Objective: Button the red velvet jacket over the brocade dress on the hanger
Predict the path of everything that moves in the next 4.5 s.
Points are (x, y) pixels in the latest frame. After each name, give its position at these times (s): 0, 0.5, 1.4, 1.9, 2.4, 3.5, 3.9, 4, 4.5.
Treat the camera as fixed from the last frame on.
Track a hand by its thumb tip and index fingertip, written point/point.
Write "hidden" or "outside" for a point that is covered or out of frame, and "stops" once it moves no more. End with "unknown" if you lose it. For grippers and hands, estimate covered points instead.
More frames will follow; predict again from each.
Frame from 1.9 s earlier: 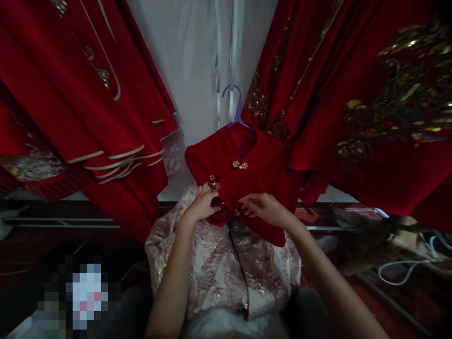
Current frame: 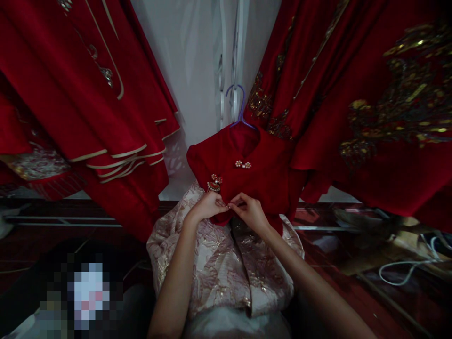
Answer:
left hand: (230, 210)/(229, 210) (226, 211)/(224, 209) (229, 215)/(224, 210) (228, 214)/(226, 211) (228, 214)/(225, 210) (215, 183)/(217, 184) (217, 183)/(219, 183) (218, 183)/(219, 183) (250, 172)/(248, 166)
right hand: (231, 204)/(231, 203) (233, 203)/(232, 200) (234, 209)/(231, 205) (233, 211)/(231, 205) (232, 211)/(230, 206) (249, 218)/(244, 210) (246, 219)/(242, 212) (244, 219)/(240, 212) (270, 236)/(259, 228)

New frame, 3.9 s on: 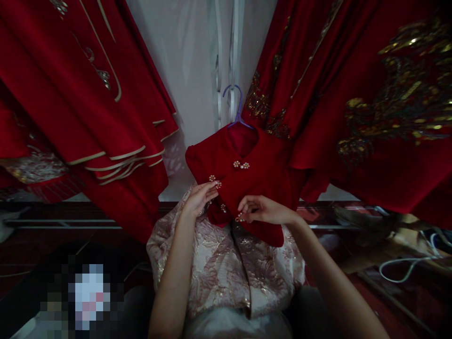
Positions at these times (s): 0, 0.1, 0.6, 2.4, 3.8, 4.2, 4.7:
red velvet jacket: (244, 182) (244, 181) (249, 185) (244, 145) (239, 162) (188, 189) (188, 189)
pink and gold brocade dress: (225, 264) (225, 264) (225, 264) (231, 243) (230, 240) (230, 240) (231, 247)
left hand: (216, 183)/(218, 183) (216, 183)/(218, 183) (248, 172)/(246, 166) unknown
right hand: (244, 219)/(240, 212) (243, 218)/(239, 212) (269, 235)/(258, 228) (287, 146)/(294, 144) (302, 141)/(297, 151) (303, 143)/(302, 147) (298, 177)/(299, 181)

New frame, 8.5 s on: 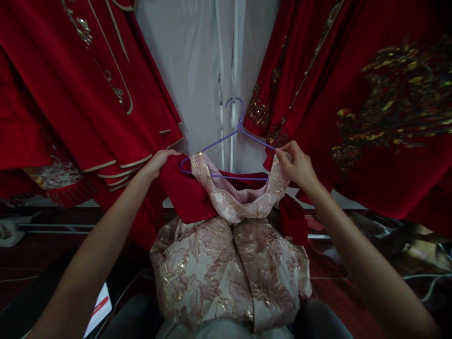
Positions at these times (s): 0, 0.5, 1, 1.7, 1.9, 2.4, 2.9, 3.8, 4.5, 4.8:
red velvet jacket: (189, 191) (234, 168) (235, 167) (243, 161) (244, 161) (246, 162) (245, 160) (250, 174) (246, 178) (247, 178)
pink and gold brocade dress: (232, 250) (233, 251) (229, 265) stops
left hand: (188, 154)/(189, 156) (232, 151)/(231, 153) (221, 157)/(219, 159) (221, 160)/(219, 159) (221, 160)/(218, 159) (225, 164)/(221, 162) (225, 165)/(221, 163) (233, 179)/(227, 174) (235, 186)/(233, 183) (237, 187)/(240, 183)
right hand: (277, 152)/(281, 154) (281, 144)/(284, 158) (258, 159)/(262, 161) (314, 156)/(310, 144) (328, 162)/(323, 151) (286, 166)/(290, 154) (287, 144)/(291, 146) (243, 182)/(240, 173) (240, 184)/(238, 179) (242, 182)/(239, 177)

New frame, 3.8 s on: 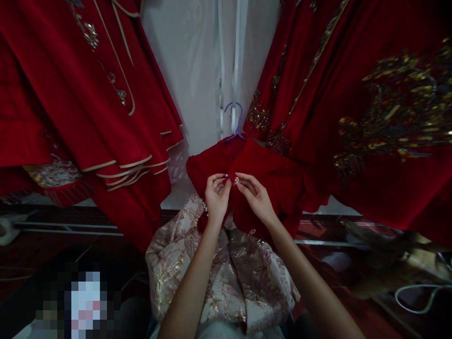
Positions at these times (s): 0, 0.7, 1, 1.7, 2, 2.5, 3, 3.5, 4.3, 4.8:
red velvet jacket: (247, 177) (244, 181) (244, 181) (245, 181) (245, 180) (246, 182) (246, 189) (244, 190) (243, 189) (243, 186)
left hand: (231, 181)/(225, 176) (233, 188)/(231, 185) (235, 190)/(237, 186) (234, 190)/(236, 190) (234, 189)/(236, 190) (243, 193)/(243, 183) (236, 186)/(247, 188) (230, 207)/(232, 202) (217, 199)/(213, 193) (217, 193)/(214, 190)
right hand: (240, 185)/(237, 176) (238, 186)/(236, 181) (240, 184)/(237, 180) (238, 186)/(236, 176) (238, 186)/(236, 177) (245, 194)/(247, 177) (272, 209)/(261, 202) (236, 219)/(240, 205) (226, 215)/(233, 206) (219, 190)/(222, 189)

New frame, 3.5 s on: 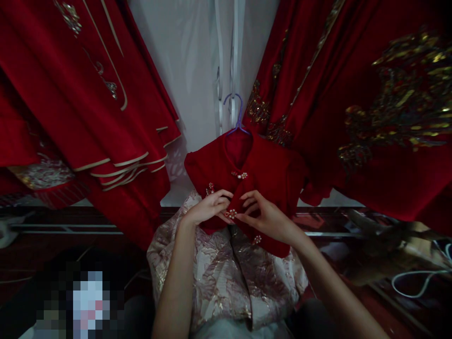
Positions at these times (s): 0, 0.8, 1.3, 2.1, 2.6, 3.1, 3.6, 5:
left hand: (233, 204)/(234, 199) (218, 196)/(214, 190) (218, 190)/(215, 186) (219, 190)/(217, 187) (214, 206)/(212, 198) (223, 227)/(222, 215) (218, 222)/(221, 219) (221, 218)/(222, 216)
right hand: (239, 216)/(242, 201) (229, 213)/(235, 202) (220, 187)/(223, 185) (222, 185)/(223, 183) (236, 197)/(230, 194) (239, 221)/(240, 219) (228, 222)/(232, 218) (225, 214)/(227, 213)

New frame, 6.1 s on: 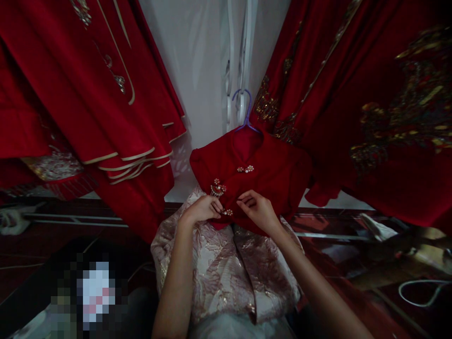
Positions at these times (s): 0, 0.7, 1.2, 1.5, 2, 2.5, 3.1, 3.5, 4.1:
left hand: (221, 217)/(224, 211) (230, 215)/(225, 210) (231, 208)/(227, 201) (220, 187)/(221, 186) (221, 186)/(222, 186) (231, 176)/(231, 177) (251, 175)/(250, 171) (250, 174)/(252, 174) (251, 169)/(249, 169)
right hand: (239, 202)/(240, 201) (234, 210)/(232, 207) (232, 216)/(234, 213) (245, 223)/(244, 219) (245, 223)/(243, 219) (258, 230)/(255, 226) (270, 231)/(264, 229) (271, 226)/(264, 220) (269, 200)/(262, 189)

